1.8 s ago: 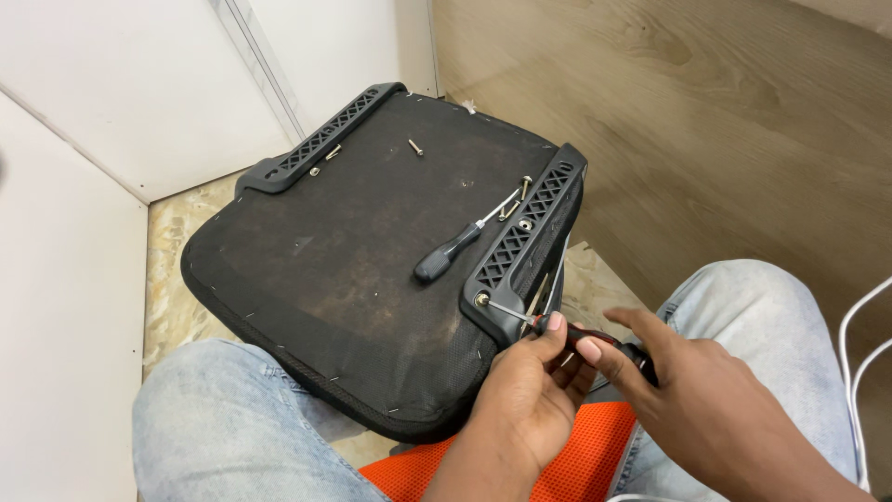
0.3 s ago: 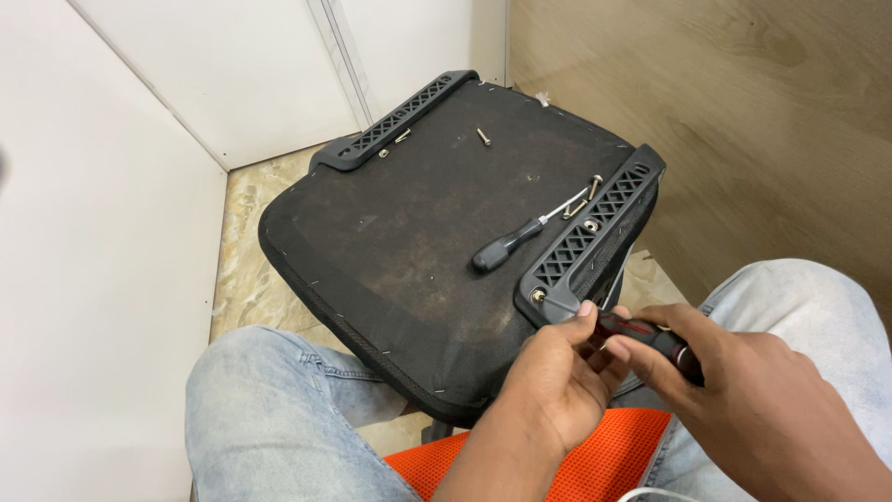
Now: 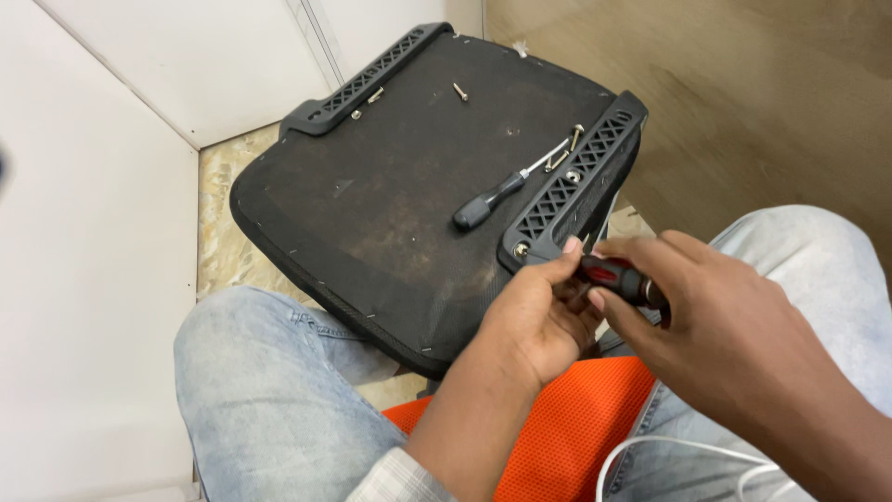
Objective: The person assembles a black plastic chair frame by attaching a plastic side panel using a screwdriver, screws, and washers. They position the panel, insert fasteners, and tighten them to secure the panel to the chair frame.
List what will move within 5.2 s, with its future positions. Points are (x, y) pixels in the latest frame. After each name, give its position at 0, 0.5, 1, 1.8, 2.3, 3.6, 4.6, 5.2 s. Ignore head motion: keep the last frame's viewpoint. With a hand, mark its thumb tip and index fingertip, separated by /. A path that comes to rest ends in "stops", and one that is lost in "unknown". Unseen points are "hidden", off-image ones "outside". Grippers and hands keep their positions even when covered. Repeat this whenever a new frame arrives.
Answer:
red and black screwdriver: (602, 273) (580, 276) (580, 271) (585, 271) (591, 278) (581, 270) (622, 225) (642, 186)
black plastic lattice side panel: (571, 181) (571, 181) (571, 181) (571, 181) (571, 181) (571, 181) (579, 156) (540, 163)
left hand: (567, 239)/(587, 257) (551, 239)/(568, 257) (551, 230)/(575, 242) (555, 244)/(570, 258) (560, 255)/(576, 262) (547, 248)/(564, 260) (564, 275)/(552, 220) (521, 287)/(482, 234)
right hand: (598, 300)/(609, 263) (569, 305)/(587, 280) (589, 308)/(614, 281) (594, 302)/(611, 285) (603, 309)/(639, 320) (610, 300)/(615, 283) (640, 239)/(642, 225) (662, 195)/(656, 194)

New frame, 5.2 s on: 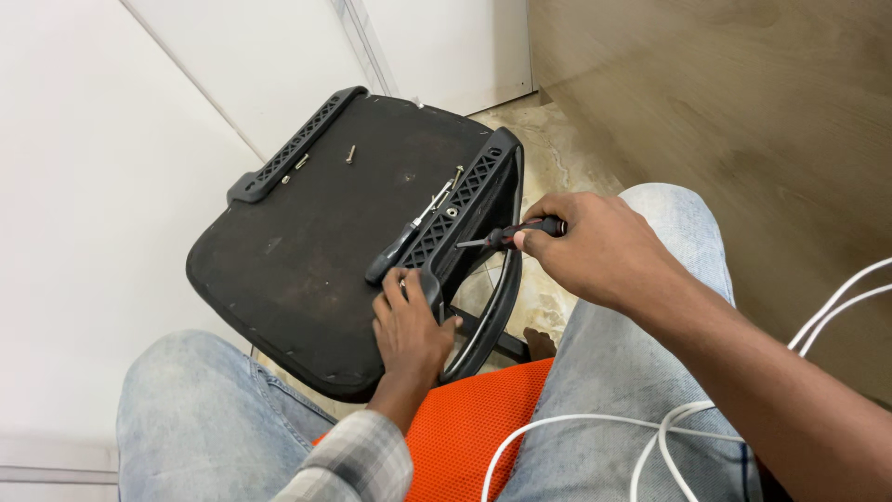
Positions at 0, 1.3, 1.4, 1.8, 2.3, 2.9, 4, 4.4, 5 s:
red and black screwdriver: (513, 234) (489, 256) (491, 254) (482, 264) (485, 272) (491, 276) (497, 282) (505, 275) (504, 276)
black chair seat: (348, 234) (380, 239) (380, 237) stops
black plastic lattice side panel: (452, 213) (467, 242) stops
silver screw: hidden hidden hidden (399, 300) (384, 285) (408, 301) (400, 304) (397, 305) hidden
left hand: (453, 325)/(416, 276) (416, 322)/(382, 301) (413, 318)/(385, 301) (380, 302)/(380, 294) (375, 286)/(373, 296) (396, 321)/(395, 319) (398, 323)/(397, 327) (388, 317)/(390, 311) (400, 313)/(399, 314)
right hand: (524, 243)/(534, 240) (509, 260)/(511, 250) (505, 259)/(505, 250) (496, 263)/(496, 257) (503, 263)/(505, 265) (502, 263)/(507, 265) (510, 266)/(512, 268) (522, 255)/(522, 263) (521, 255)/(522, 265)

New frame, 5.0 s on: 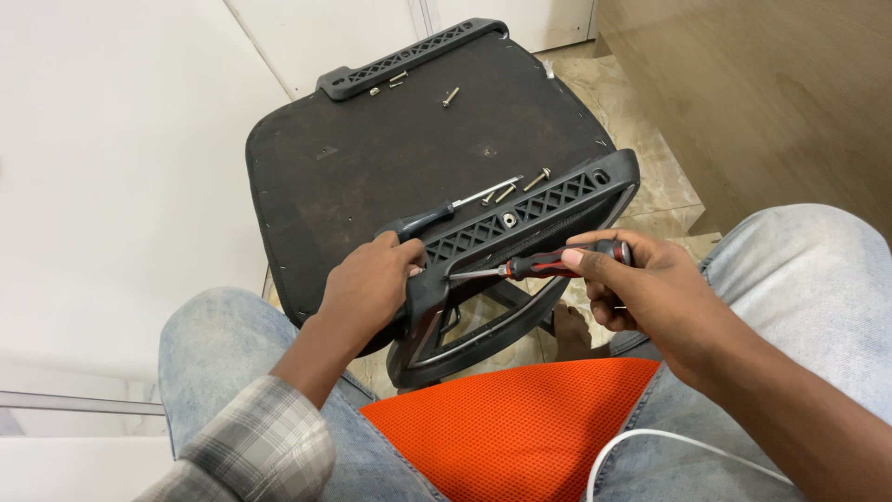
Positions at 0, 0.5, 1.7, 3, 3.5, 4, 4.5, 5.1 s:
red and black screwdriver: (541, 265) (553, 251) (597, 250) (415, 194) (394, 208) (418, 220) (413, 210) (408, 216)
black chair seat: (421, 173) (421, 173) (416, 184) (351, 141) (356, 151) (378, 166) (391, 167) (370, 181)
black plastic lattice side panel: (410, 56) (410, 56) (410, 56) (410, 56) (410, 56) (235, 170) (262, 192) (289, 224)
left hand: (418, 267)/(418, 266) (425, 231)/(429, 215) (337, 246)/(273, 244) (233, 206)/(173, 248) (280, 245)/(228, 270) (245, 231)/(220, 229) (273, 237)/(273, 243) (327, 261)/(344, 264)
right hand: (568, 249)/(567, 257) (579, 235)/(579, 246) (675, 195)/(675, 252) (441, 206)/(436, 220) (408, 217)/(414, 215) (408, 229)/(426, 214) (402, 179)/(432, 206) (387, 115)/(411, 157)

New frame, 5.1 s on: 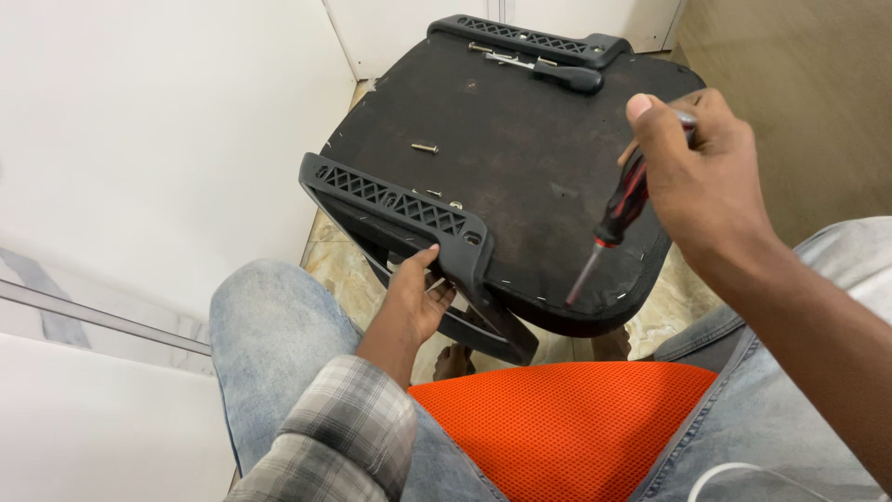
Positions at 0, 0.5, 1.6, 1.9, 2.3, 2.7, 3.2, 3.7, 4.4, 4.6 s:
red and black screwdriver: (623, 206) (553, 276) (568, 274) (569, 275) (571, 276) (569, 277) (590, 242) (509, 205) hidden hidden
black chair seat: (509, 170) (529, 168) (515, 163) stops
black plastic lattice side panel: (397, 206) (433, 229) (441, 233) (440, 240) (439, 238) (439, 239) (436, 242) stops
left hand: (432, 249)/(439, 255) (484, 267)/(477, 271) (480, 268)/(466, 271) (483, 271)/(474, 272) (479, 271)/(462, 277) (472, 268)/(457, 279) (475, 259)/(455, 281) (481, 264)/(472, 269) (487, 265)/(413, 293) (488, 270)/(380, 263)
right hand: (638, 98)/(637, 145) (514, 309)/(556, 233) (524, 304)/(566, 247) (532, 306)/(571, 246) (533, 307)/(572, 248) (532, 307)/(570, 247) (573, 264)/(592, 224) (504, 220)/(505, 189) (474, 238)/(460, 233) (482, 225)/(475, 212)

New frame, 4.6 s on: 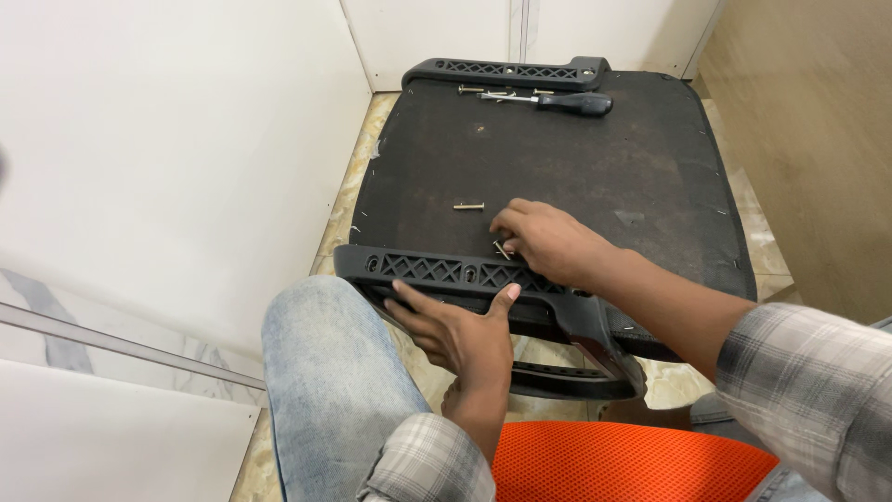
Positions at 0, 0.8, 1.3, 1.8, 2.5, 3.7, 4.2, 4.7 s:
red and black screwdriver: hidden (565, 234) (627, 233) (640, 187) (599, 213) (554, 219) stops
left hand: (511, 293)/(398, 282) (558, 308)/(482, 239) (556, 314)/(482, 237) (550, 307)/(493, 246) (542, 306)/(505, 258) (572, 358)/(552, 263) (557, 361)/(542, 265) (555, 359)/(547, 266)
right hand: (507, 246)/(499, 232) (574, 230)/(568, 219) (508, 250)/(514, 222) (645, 179)/(623, 177) (618, 225)/(619, 221) (690, 259)/(709, 299) (682, 266)/(707, 304) (681, 269)/(701, 302)

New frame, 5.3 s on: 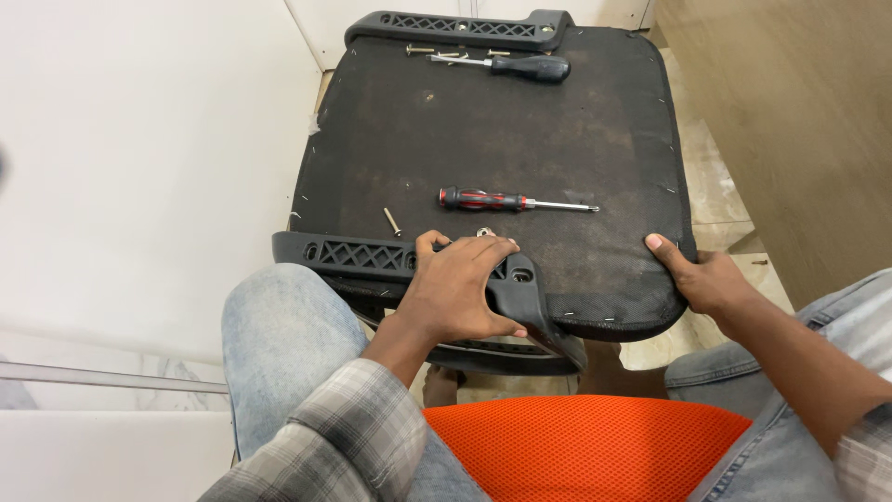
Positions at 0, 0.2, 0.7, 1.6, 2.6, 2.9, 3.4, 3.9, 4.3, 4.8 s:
silver screw: hidden hidden (560, 251) hidden (529, 270) hidden hidden hidden hidden hidden
right hand: (649, 244)/(677, 286) (685, 218)/(699, 237) (557, 251)/(546, 246) (515, 278)/(515, 267) (529, 276)/(530, 249) (519, 278)/(524, 272) (522, 274)/(527, 266) (526, 275)/(522, 266) (519, 278)/(514, 261) (523, 291)/(519, 264)

